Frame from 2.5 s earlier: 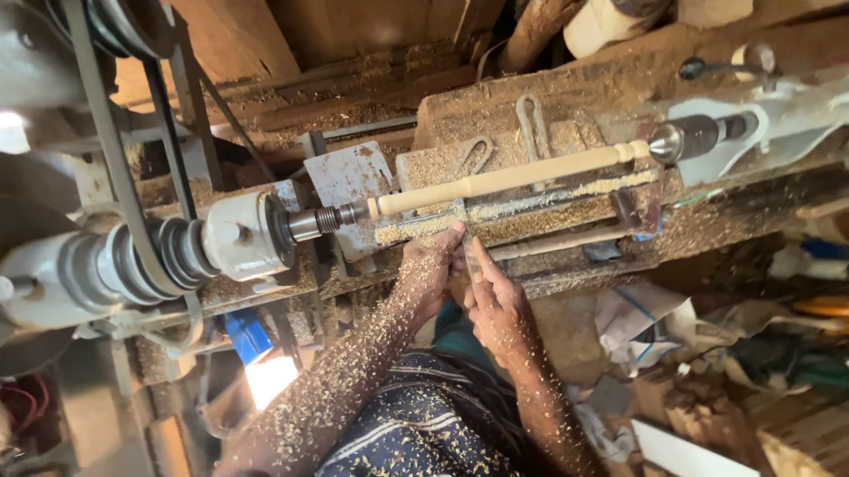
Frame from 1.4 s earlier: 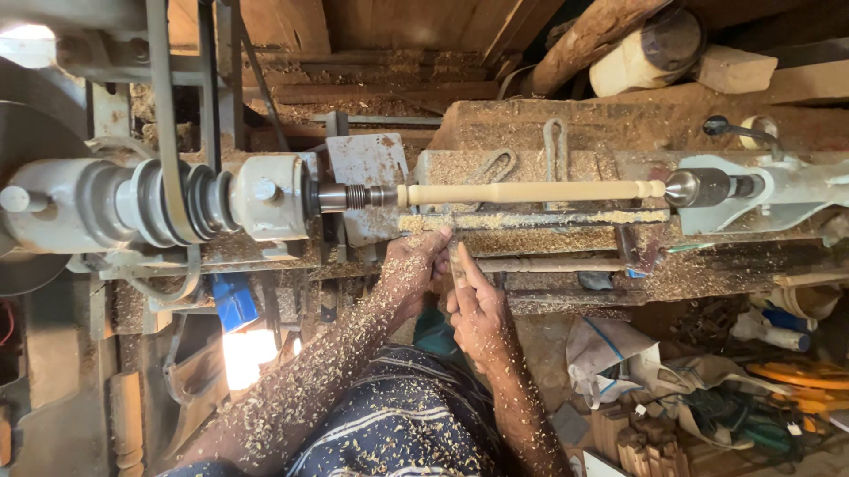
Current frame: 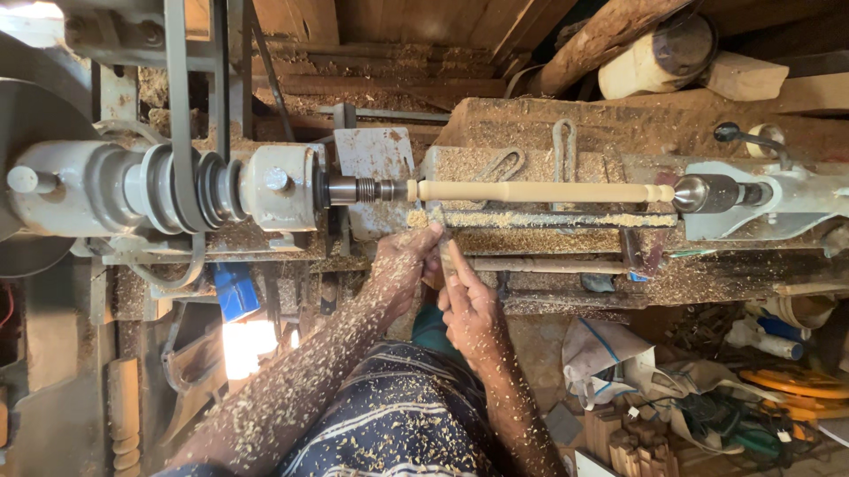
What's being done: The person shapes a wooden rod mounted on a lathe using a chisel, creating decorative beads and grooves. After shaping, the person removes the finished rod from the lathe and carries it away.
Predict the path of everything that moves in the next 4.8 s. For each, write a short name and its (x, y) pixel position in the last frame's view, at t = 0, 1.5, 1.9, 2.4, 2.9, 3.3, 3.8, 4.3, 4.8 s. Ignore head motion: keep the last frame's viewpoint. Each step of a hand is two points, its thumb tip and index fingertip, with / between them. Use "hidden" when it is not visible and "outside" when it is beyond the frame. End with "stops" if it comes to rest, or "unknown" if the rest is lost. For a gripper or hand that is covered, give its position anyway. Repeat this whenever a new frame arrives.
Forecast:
flat metal turning chisel: (444, 257) (488, 259) (474, 261) (456, 261) (440, 259) (515, 269) (492, 270) (493, 267) (494, 264)
left hand: (435, 230)/(438, 248) (481, 228)/(479, 251) (468, 229)/(466, 250) (448, 230)/(448, 247) (436, 233)/(437, 246) (493, 197)/(473, 189) (499, 193)/(470, 192) (488, 191)/(476, 179) (487, 240)/(485, 244)
right hand: (450, 280)/(452, 245) (488, 278)/(498, 245) (476, 278)/(484, 245) (460, 280)/(464, 247) (449, 283)/(451, 247) (514, 294)/(526, 260) (494, 295)/(500, 265) unknown

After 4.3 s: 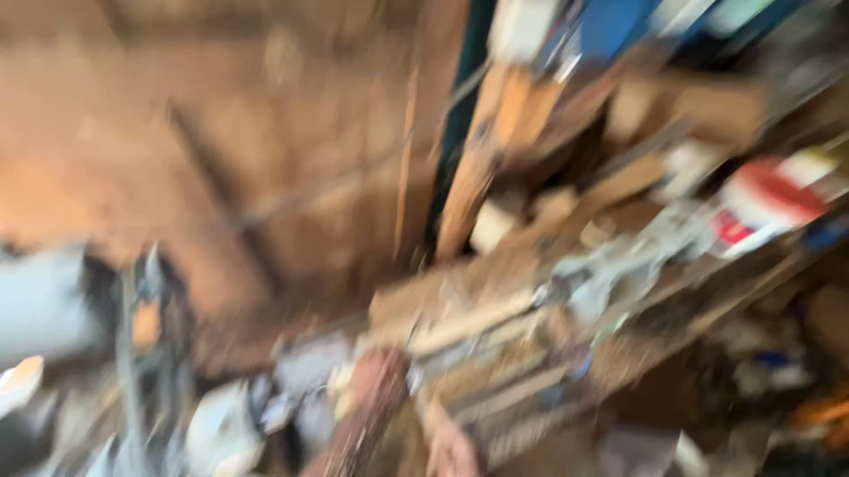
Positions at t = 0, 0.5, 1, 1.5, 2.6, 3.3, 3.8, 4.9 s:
flat metal turning chisel: (432, 421) (424, 416) (419, 413) (419, 408) (412, 413) (394, 426) (381, 430) (413, 408)
left hand: (405, 359)/(395, 354) (409, 399)/(413, 403) (409, 392)/(417, 401) (408, 390)/(417, 400) (401, 395)/(409, 405) (382, 406)/(388, 409) (368, 413)/(374, 416) (403, 392)/(411, 405)

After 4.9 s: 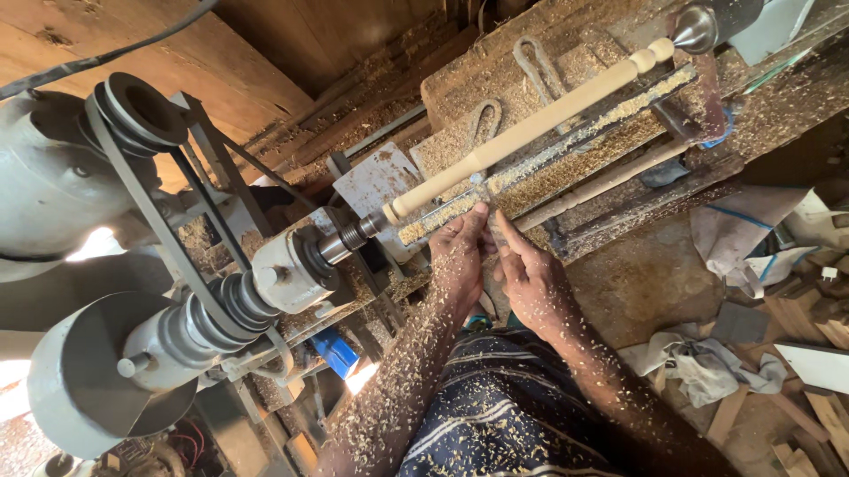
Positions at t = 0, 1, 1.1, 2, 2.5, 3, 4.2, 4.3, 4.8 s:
flat metal turning chisel: (494, 227) (474, 244) (470, 247) (448, 256) (648, 234) (801, 99) (590, 180) stops
left hand: (478, 208)/(490, 221) (451, 223)/(462, 232) (448, 226)/(459, 233) (430, 239)/(442, 245) (464, 163)/(447, 147) (471, 136)/(462, 175) (570, 156)/(585, 173) (572, 157)/(586, 177) (571, 156)/(585, 170)
right hand: (503, 251)/(498, 208) (482, 261)/(472, 223) (480, 263)/(469, 225) (470, 280)/(458, 239) (653, 241)/(647, 207) (836, 115)/(792, 81) (616, 212)/(598, 180) stops

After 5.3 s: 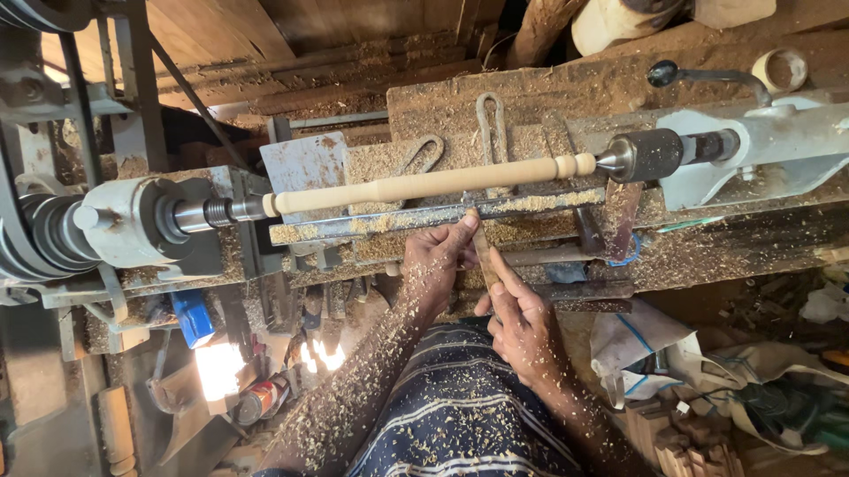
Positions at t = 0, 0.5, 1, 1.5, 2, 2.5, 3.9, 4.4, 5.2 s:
flat metal turning chisel: (482, 249) (481, 248) (491, 246) (489, 247) (497, 247) (481, 250) (476, 248) (484, 251) (512, 227)
left hand: (468, 220)/(477, 240) (467, 221)/(476, 243) (480, 222)/(488, 240) (479, 220)/(487, 240) (484, 218)/(490, 244) (469, 220)/(475, 244) (465, 219)/(470, 245) (469, 215)/(478, 236) (508, 280)/(511, 276)
right hand: (494, 288)/(493, 252) (493, 289)/(493, 253) (500, 290)/(502, 252) (499, 288)/(500, 253) (503, 290)/(506, 251) (489, 289)/(492, 250) (481, 289)/(484, 251) (497, 285)/(495, 249) (512, 246)/(510, 230)

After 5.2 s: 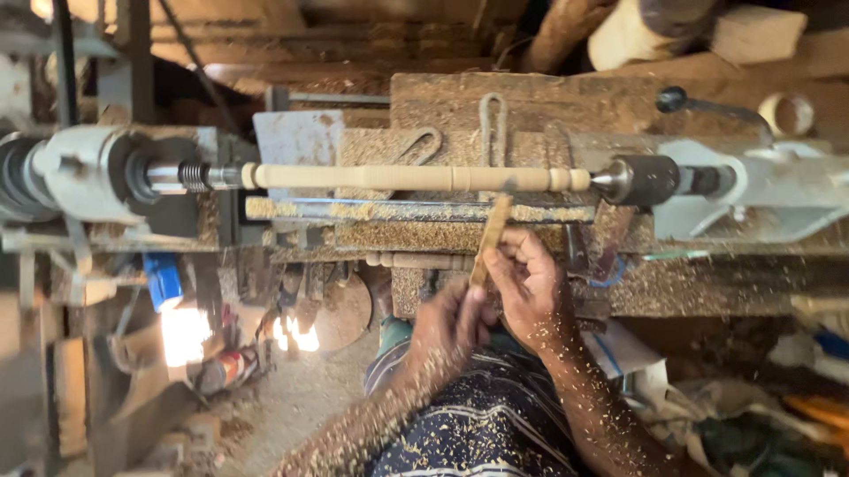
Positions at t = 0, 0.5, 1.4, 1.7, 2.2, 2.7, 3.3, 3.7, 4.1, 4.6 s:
flat metal turning chisel: (492, 236) (483, 249) (464, 249) (439, 247) (507, 252) (497, 248) (499, 248) (484, 248) (472, 250) (492, 247)
left hand: (481, 289)/(485, 286) (498, 295)/(509, 308) (467, 298)/(477, 308) (426, 282)/(436, 303) (479, 310)/(472, 313) (488, 226)/(495, 243) (484, 218)/(493, 239) (474, 220)/(480, 246) (467, 218)/(471, 246) (477, 217)/(485, 240)
right hand: (490, 255)/(490, 238) (478, 248)/(482, 212) (461, 244)/(467, 210) (443, 241)/(457, 206) (496, 274)/(506, 233) (505, 281)/(503, 241) (506, 270)/(503, 233) (488, 278)/(491, 238) (468, 281)/(479, 241) (498, 277)/(499, 239)

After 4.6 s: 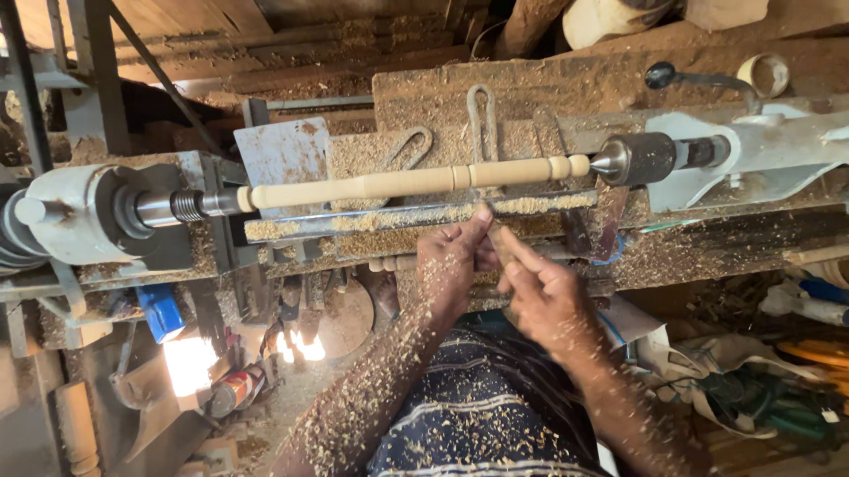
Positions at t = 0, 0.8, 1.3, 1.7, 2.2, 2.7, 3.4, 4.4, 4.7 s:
flat metal turning chisel: (499, 241) (494, 243) (443, 264) (466, 263) (464, 253) (505, 245) (473, 248) (431, 245) (411, 242)
left hand: (481, 213)/(491, 235) (481, 218)/(489, 239) (449, 234)/(454, 257) (458, 245)/(460, 261) (453, 223)/(463, 251) (475, 212)/(492, 235) (470, 304)/(478, 307) (410, 290)/(420, 300) (380, 271)/(392, 297)
right hand: (509, 271)/(505, 232) (500, 272)/(497, 231) (437, 275)/(454, 226) (461, 293)/(472, 244) (465, 284)/(473, 241) (518, 263)/(504, 227) (473, 256)/(478, 216) (437, 241)/(439, 206) (434, 247)/(440, 209)

